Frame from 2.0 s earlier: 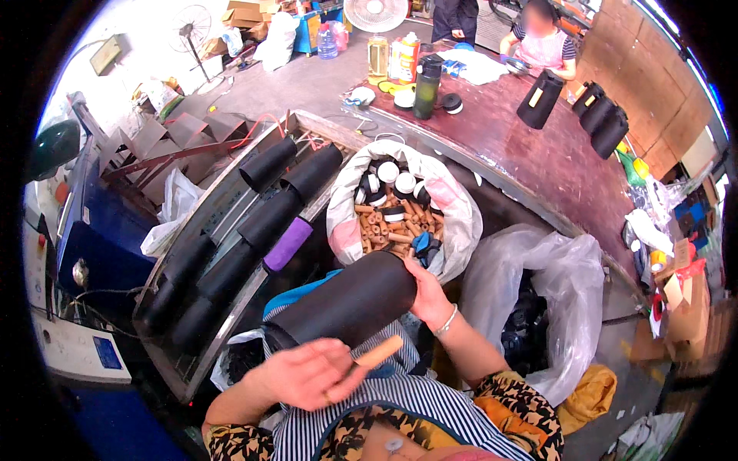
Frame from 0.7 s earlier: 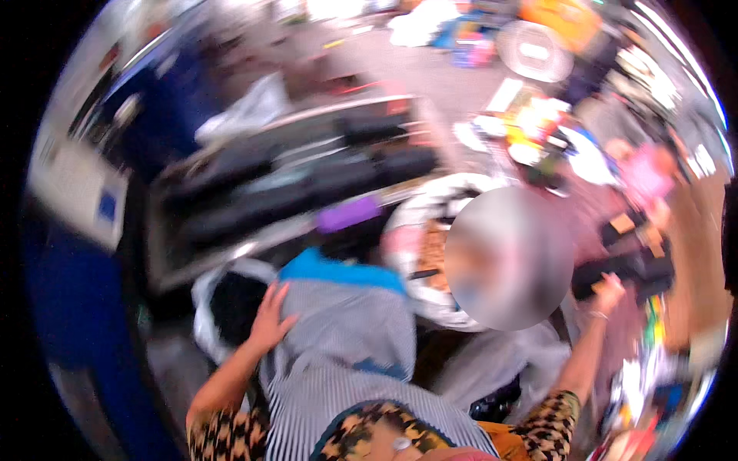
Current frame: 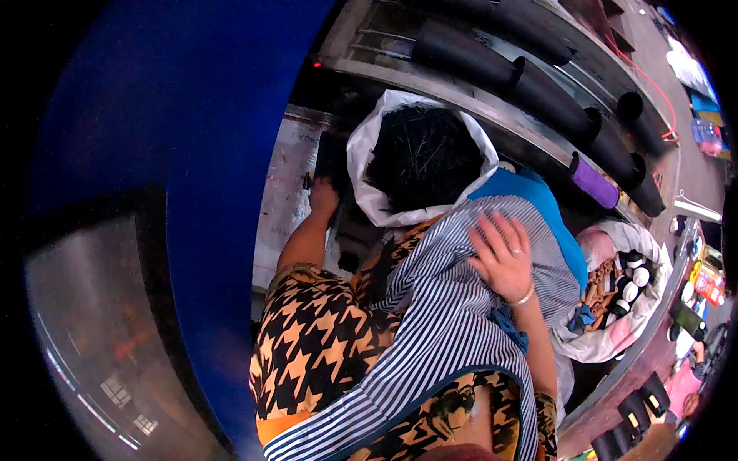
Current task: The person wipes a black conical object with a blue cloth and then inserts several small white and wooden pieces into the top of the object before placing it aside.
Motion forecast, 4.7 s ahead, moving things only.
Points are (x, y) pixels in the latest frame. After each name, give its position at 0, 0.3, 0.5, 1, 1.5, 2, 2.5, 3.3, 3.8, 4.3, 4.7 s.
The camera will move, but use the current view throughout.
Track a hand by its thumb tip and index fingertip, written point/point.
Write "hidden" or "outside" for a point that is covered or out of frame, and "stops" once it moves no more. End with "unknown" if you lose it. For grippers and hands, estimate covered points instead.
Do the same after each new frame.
black conical jug: (331, 158) (324, 160) (320, 162) (306, 167) (455, 194) (435, 164) (626, 111) (611, 99) stops
black conical jug: (534, 32) (534, 32) (534, 32) (534, 32) (534, 32) (534, 32) (534, 32) (498, 31) (538, 1) (513, 136) (503, 115)
left hand: (335, 191)/(327, 180) (341, 163)/(337, 157) (338, 170)/(336, 168) (254, 188)/(261, 184) (412, 144)/(426, 151) (397, 136)/(409, 139) (586, 85)/(585, 78) (557, 71)/(557, 66) outside (547, 152)/(559, 132) (534, 132)/(550, 107)
right hand: (477, 257)/(482, 231) (475, 264)/(481, 234) (478, 269)/(481, 235) (463, 247)/(466, 217) (457, 254)/(470, 220) (514, 238)/(525, 221) (516, 259)/(522, 255) stops

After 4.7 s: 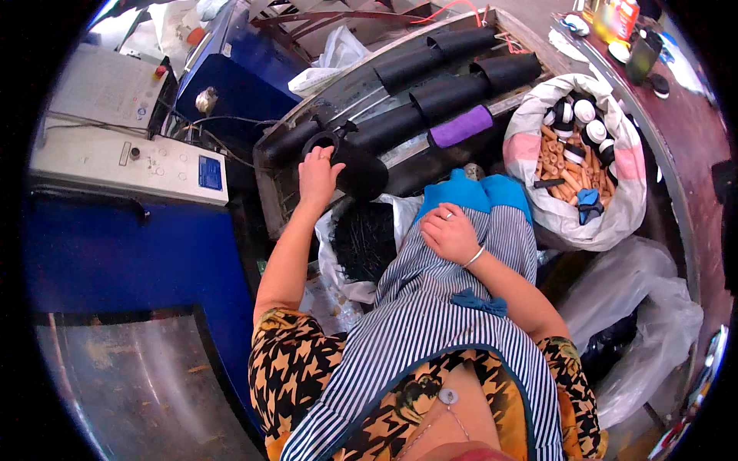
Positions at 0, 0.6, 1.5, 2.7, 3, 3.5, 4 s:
black conical jug: (352, 167) (334, 171) (493, 120) (521, 153) (475, 179) (493, 222) (506, 227)
blue and grey cloth: (589, 204) (589, 204) (522, 105) (513, 167) (566, 151) (597, 198) (597, 198)
left hand: (344, 162)/(332, 142) (346, 135)/(333, 131) (449, 145)/(430, 123) (469, 170)/(458, 155) (415, 142)/(418, 145) (456, 192)/(452, 176) (467, 200)/(467, 183)
right hand: (427, 232)/(427, 226) (569, 200)/(578, 195) (477, 175)/(465, 134) (488, 186)/(481, 155) (550, 162)/(561, 133) (563, 185)/(567, 182) (572, 219)/(579, 204)

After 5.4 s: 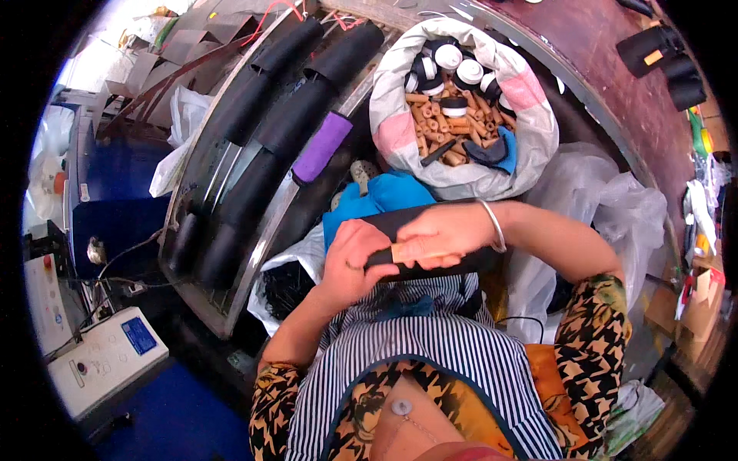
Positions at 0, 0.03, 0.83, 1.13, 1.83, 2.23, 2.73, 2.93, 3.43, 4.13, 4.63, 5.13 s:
black conical jug: (424, 240) (426, 237) (325, 145) (351, 195) (396, 442) (363, 317) (478, 195) (488, 120) (478, 237) (495, 244) (319, 249) (330, 261)
wooden handle piece: (421, 250) (417, 233) (297, 196) (320, 256) (360, 458) (339, 364) (409, 257) (404, 196) (434, 237) (454, 224) (247, 257) (258, 265)
black and white stopper lid: hidden hidden hidden (446, 170) (445, 210) (416, 174) (428, 188) hidden hidden hidden hidden hidden
round black base cap: hidden hidden hidden hidden hidden hidden hidden hidden (548, 265) (564, 233) (428, 153) (424, 177)
left hand: (398, 266)/(382, 238) (385, 253)/(371, 229) (313, 217)/(318, 206) (339, 200)/(349, 200) (361, 230)/(365, 223) (348, 210)/(350, 206) (384, 216)/(368, 205) (382, 209)/(370, 173) (370, 249)/(372, 221) (368, 236)/(360, 212) (250, 281)/(237, 258) (248, 290)/(236, 255)
right hand: (402, 255)/(414, 261) (402, 229)/(410, 231) (470, 97)/(470, 94) (483, 135)/(483, 136) (465, 222)/(431, 207) (416, 221)/(438, 149) (444, 179)/(420, 165) (497, 195)/(482, 187) (537, 274)/(537, 269) (588, 235)/(582, 215) (463, 146)/(440, 127) (447, 200)/(431, 151)

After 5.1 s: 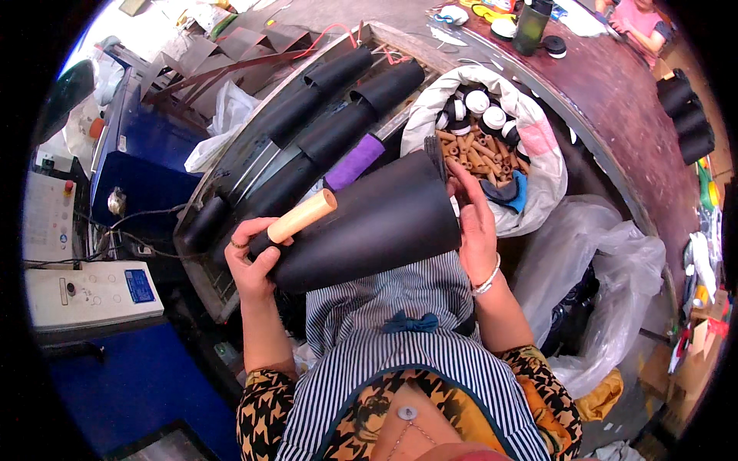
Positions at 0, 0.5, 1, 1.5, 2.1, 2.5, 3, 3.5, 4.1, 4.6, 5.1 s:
black conical jug: (363, 222) (382, 226) (366, 282) (391, 230) (434, 238) (571, 166) (654, 111) (653, 82) stops
black conical jug: (206, 222) (206, 222) (206, 222) (206, 222) (206, 222) (206, 222) (206, 222) (206, 222) (202, 228) (175, 226) (224, 265)
wooden handle piece: (302, 216) (305, 213) (324, 207) (342, 183) (465, 272) (614, 163) (655, 120) (648, 70) stops
round black base cap: (443, 184) (462, 202) (457, 273) (471, 202) (480, 235) (539, 211) hidden hidden hidden hidden hidden
left hand: (276, 252)/(271, 222) (279, 250)/(274, 221) (282, 219)/(303, 212) (322, 224)/(321, 202) (418, 285)/(435, 262) (439, 205)/(454, 186) (361, 232)/(358, 222) (286, 194)/(276, 182) (230, 211)/(228, 210) (158, 232)/(148, 229) (221, 271)/(209, 261)
right hand: (458, 204)/(450, 166) (478, 236)/(467, 190) (470, 349)/(457, 308) (496, 212)/(470, 189) (492, 230)/(492, 210) (593, 197)/(580, 197) (642, 114)/(643, 117) (438, 279)/(422, 271) (424, 273)/(411, 266) (428, 274)/(412, 264) (437, 274)/(426, 265)

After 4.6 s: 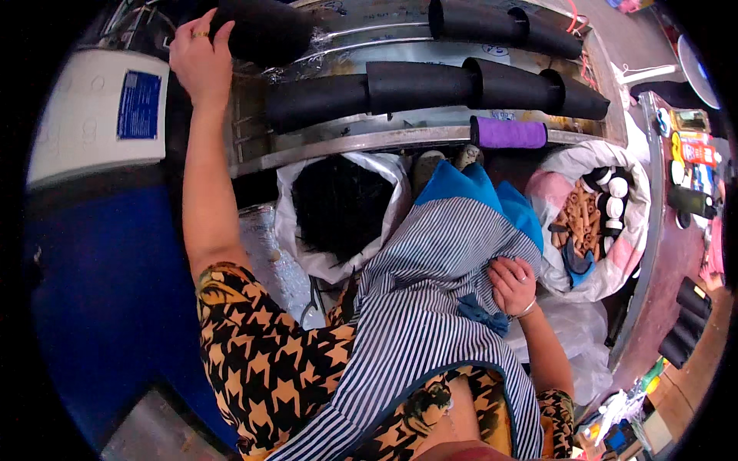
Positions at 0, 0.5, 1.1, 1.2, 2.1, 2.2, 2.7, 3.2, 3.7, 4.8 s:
black conical jug: (263, 30) (324, 141) (333, 144) (333, 137) (549, 164) (590, 250) (619, 295) (542, 243) (542, 274) (564, 313)
blue and grey cloth: (578, 264) (578, 264) (578, 264) (578, 264) (587, 256) (556, 244) (574, 250) (523, 289) (586, 207) (593, 216)
left hand: (229, 24)/(216, 11) (300, 139)/(291, 115) (332, 111)/(309, 85) (325, 106)/(310, 80) (463, 157)/(476, 141) (507, 233)/(522, 220) (534, 308)/(544, 307) (494, 204)/(498, 204) (518, 207)/(515, 201) (526, 291)/(537, 274)
right hand: (497, 288)/(493, 271) (501, 291)/(500, 278) (495, 284)/(497, 272) (511, 275)/(519, 263) (597, 259)/(589, 248) (544, 270)/(550, 248) (614, 220)/(599, 188) (537, 217)/(510, 203) (581, 218)/(588, 215) (566, 306)/(576, 291)

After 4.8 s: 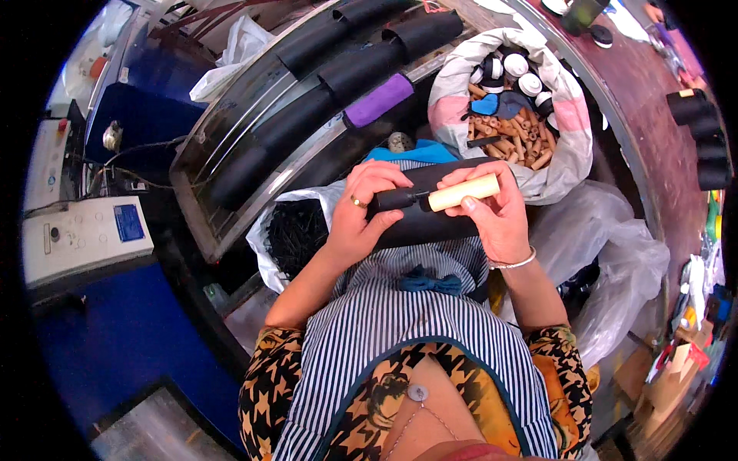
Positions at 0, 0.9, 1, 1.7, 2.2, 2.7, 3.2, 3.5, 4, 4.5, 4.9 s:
black conical jug: (429, 205) (448, 193) (458, 190) (389, 158) (452, 107) (438, 114) (455, 118) (442, 108) (421, 70) (455, 94) (436, 146)
wooden handle piece: (464, 192) (460, 229) (454, 225) (341, 192) (407, 145) (410, 163) (413, 162) (408, 157) (393, 153) (418, 155) (360, 158)
black and white stopper lid: hidden hidden hidden (545, 102) (542, 153) (520, 139) (525, 157) (514, 138) (521, 134) hidden hidden
left hand: (405, 215)/(398, 192) (425, 242)/(424, 218) (422, 238)/(424, 213) (349, 213)/(353, 197) (436, 150)/(438, 144) (440, 155)/(454, 154) (445, 162)/(459, 159) (443, 155)/(451, 149) (448, 160)/(436, 141) (459, 181)/(447, 162) (370, 194)/(378, 159)
right hand: (466, 198)/(472, 176) (466, 223)/(457, 231) (464, 218)/(456, 222) (546, 108)/(547, 101) (552, 169)/(551, 126) (509, 171)/(546, 114) (537, 181)/(499, 167) (515, 172)/(534, 118) (503, 162)/(532, 120) (549, 181)/(601, 130) (567, 274)/(570, 278)

